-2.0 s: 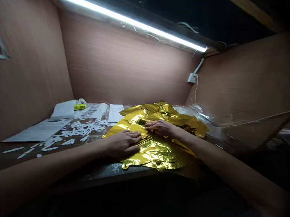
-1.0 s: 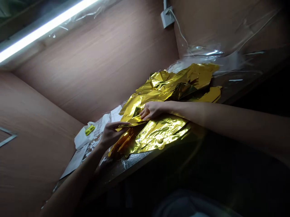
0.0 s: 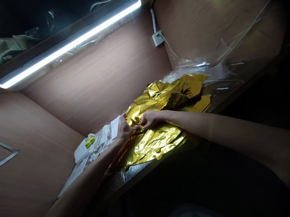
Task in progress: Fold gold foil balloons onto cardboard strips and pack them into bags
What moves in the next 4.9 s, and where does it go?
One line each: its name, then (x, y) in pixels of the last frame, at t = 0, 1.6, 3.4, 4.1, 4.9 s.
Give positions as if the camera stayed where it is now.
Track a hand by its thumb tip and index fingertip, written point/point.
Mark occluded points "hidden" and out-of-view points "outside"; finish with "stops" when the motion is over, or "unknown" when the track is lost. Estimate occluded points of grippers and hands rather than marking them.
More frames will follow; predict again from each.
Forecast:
left hand: (140, 126)/(128, 115) (148, 138)/(143, 132) (140, 136)/(137, 136) (131, 130)/(130, 136) (108, 129)/(106, 132)
right hand: (145, 130)/(141, 128) (139, 127)/(140, 122) unknown

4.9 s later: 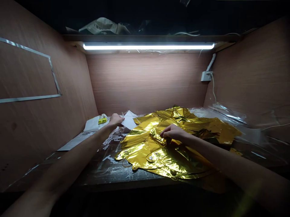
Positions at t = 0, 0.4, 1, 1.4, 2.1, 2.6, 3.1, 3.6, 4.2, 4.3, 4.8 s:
folded gold foil balloon: (158, 136) (157, 138) (157, 138) (156, 139) (155, 139) stops
white printed cardboard strip: (130, 120) (127, 122) (133, 127) (133, 125) (130, 125) (130, 125) (130, 123) (130, 119) (131, 117) (122, 107) (122, 106)
left hand: (127, 119)/(124, 120) (121, 121)/(119, 121) (133, 126)/(132, 121) (135, 133)/(135, 132) (124, 113)/(122, 109) (126, 129)/(126, 126) (127, 132)/(126, 132) (123, 120)/(126, 119) (124, 117)/(123, 116) (112, 107)/(109, 105) (119, 109)/(121, 107)
right hand: (164, 137)/(160, 136) (164, 138)/(159, 138) (163, 139)/(159, 139) (163, 140)/(159, 140) (162, 141)/(158, 141) stops

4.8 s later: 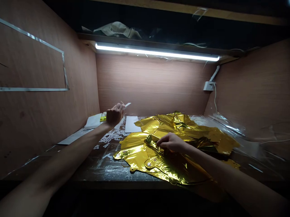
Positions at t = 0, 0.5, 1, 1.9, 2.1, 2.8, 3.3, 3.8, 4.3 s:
folded gold foil balloon: (154, 143) (160, 139) (159, 140) (164, 119) (164, 121) (161, 115) (162, 122) (159, 124) (158, 128)
white printed cardboard strip: (126, 106) (132, 116) (120, 106) (152, 120) (153, 125) (157, 116) (157, 128) (155, 132) (155, 136)
left hand: (123, 109)/(125, 107) (126, 116)/(126, 117) (116, 108)/(116, 109) (150, 136)/(152, 137) (151, 140)/(154, 141) (150, 133)/(147, 135) (119, 105)/(121, 107) (112, 105)/(113, 111) (150, 119)/(145, 116)
right hand: (161, 146)/(156, 145) (165, 140)/(161, 138) (165, 142)/(160, 141) (161, 121)/(165, 119) (163, 123)/(167, 121) (164, 122)/(165, 117) (164, 128)/(165, 123) (164, 131)/(164, 126) (163, 136)/(162, 130)

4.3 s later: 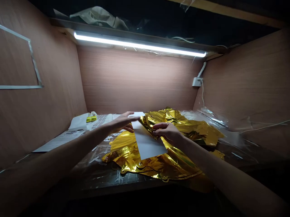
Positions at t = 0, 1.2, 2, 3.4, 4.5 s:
folded gold foil balloon: (149, 126) (149, 150) (148, 151) (151, 160) (149, 160)
white printed cardboard strip: (146, 134) (137, 140) stops
left hand: (140, 117)/(136, 114) (151, 160)/(150, 150) (151, 160)/(147, 149) (143, 162)/(149, 157) (145, 166)/(146, 167)
right hand: (153, 134)/(153, 128) (146, 143)/(140, 138) (142, 141)/(138, 142) (138, 147)/(141, 150) (140, 147)/(139, 150)

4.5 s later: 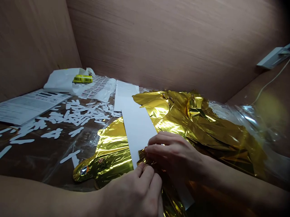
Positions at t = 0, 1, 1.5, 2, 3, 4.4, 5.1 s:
folded gold foil balloon: (162, 186) (163, 182) (156, 166) (155, 159) (159, 160) (155, 155) (155, 153)
white printed cardboard strip: (145, 142) (145, 142) (147, 135) (151, 128) (150, 129) stops
left hand: (152, 188)/(153, 192) (151, 184)/(161, 175) (160, 193)/(156, 165) (157, 182)/(154, 164) (159, 178)/(160, 149) (146, 163)/(156, 149) (145, 167)/(155, 149)
right hand: (150, 155)/(147, 157) (150, 152)/(145, 153) (147, 132)/(149, 114) (152, 123)/(151, 118) (151, 139)/(147, 140) (156, 123)/(155, 112) (156, 129)/(153, 115)

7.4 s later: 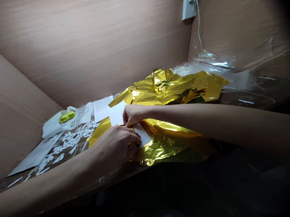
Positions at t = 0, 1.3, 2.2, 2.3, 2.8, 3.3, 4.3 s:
folded gold foil balloon: (131, 133) (127, 136) (125, 139) (125, 140) (129, 141) (127, 139) hidden
white printed cardboard strip: (126, 121) (126, 121) (126, 125) (125, 125) (126, 126) (124, 125) (130, 136)
left hand: (139, 142)/(138, 152) (137, 148)/(142, 151) (131, 154)/(141, 142) (131, 155)/(139, 139) (129, 154)/(135, 137) (128, 152)/(133, 134) (124, 157)/(136, 148)
right hand: (128, 127)/(127, 127) (126, 131)/(126, 128) (129, 120)/(127, 111) (129, 122)/(126, 115) (132, 122)/(133, 120) (130, 120)/(133, 119) (138, 138)/(122, 122)

